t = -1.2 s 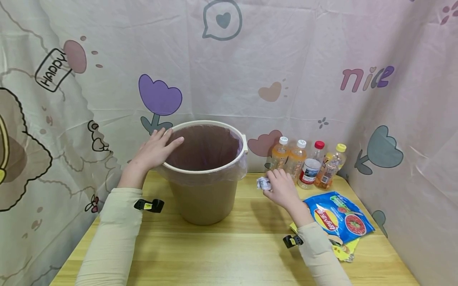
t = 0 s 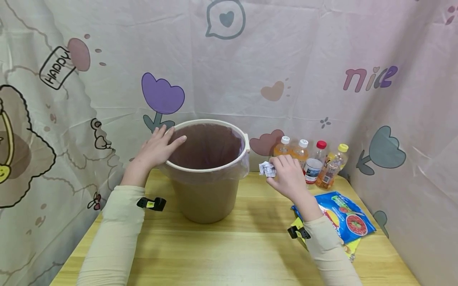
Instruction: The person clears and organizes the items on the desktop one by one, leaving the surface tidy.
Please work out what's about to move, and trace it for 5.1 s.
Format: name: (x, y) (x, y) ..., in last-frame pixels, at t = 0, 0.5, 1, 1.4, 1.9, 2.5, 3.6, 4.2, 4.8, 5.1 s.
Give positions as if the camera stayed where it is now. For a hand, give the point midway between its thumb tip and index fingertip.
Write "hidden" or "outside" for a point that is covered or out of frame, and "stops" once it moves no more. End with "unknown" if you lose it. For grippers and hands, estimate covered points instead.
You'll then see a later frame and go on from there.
crumpled white paper ball: (268, 168) (268, 161) (265, 153) (259, 144) (245, 137) (229, 133) (215, 131) (213, 135) hidden hidden
right hand: (266, 170) (268, 161) (266, 152) (258, 143) (244, 136) (227, 133) (213, 129) (210, 131) (213, 133) (220, 134)

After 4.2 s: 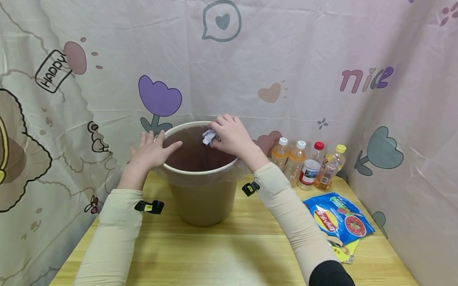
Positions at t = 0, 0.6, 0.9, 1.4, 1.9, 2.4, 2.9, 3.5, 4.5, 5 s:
right hand: (207, 133) (210, 135) (217, 136) (231, 142) (240, 149) (252, 160) (263, 171) (277, 180) (283, 187) (283, 190)

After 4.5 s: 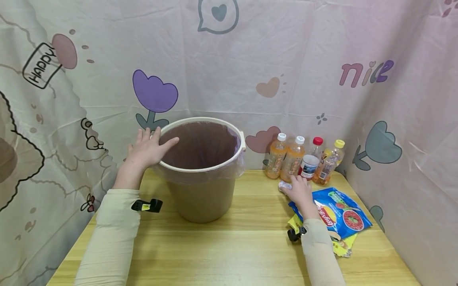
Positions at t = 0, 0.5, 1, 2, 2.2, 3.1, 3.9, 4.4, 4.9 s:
crumpled white paper ball: (286, 187) (285, 187) (285, 187) (283, 189) (283, 189) (281, 188) (278, 181) (276, 171) (273, 163)
right hand: (281, 183) (282, 185) (281, 189) (279, 192) (278, 192) (276, 190) (274, 183) (272, 174) (270, 166)

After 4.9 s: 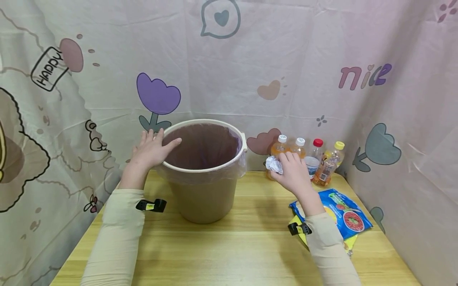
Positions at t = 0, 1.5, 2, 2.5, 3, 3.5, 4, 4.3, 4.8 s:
crumpled white paper ball: (274, 164) (258, 144) (246, 139) (230, 137) (217, 138) (208, 138) (204, 136) stops
right hand: (271, 167) (254, 146) (242, 140) (226, 138) (212, 139) (204, 139) (199, 137) stops

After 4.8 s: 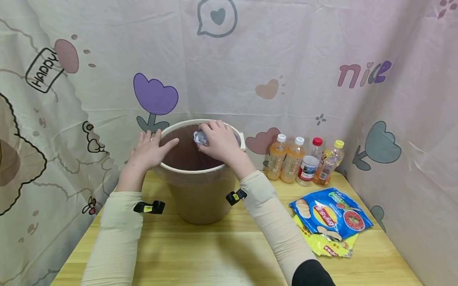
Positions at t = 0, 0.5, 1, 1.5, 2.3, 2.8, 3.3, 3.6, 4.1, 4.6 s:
right hand: (194, 138) (194, 137) (197, 137) (204, 139) (225, 152) (242, 168) (259, 179) (269, 186) (283, 195) (292, 201)

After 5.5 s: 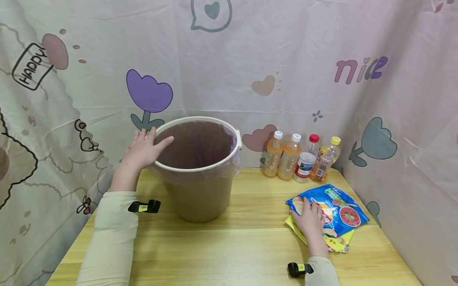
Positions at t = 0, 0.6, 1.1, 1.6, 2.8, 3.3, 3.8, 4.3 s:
blue Lay's chip bag: (328, 210) (328, 209) (330, 208) (332, 206) (330, 192) (328, 185) (320, 180) (305, 174)
right hand: (295, 206) (297, 207) (300, 204) (304, 198) (310, 189) (311, 187) (307, 186) (298, 186)

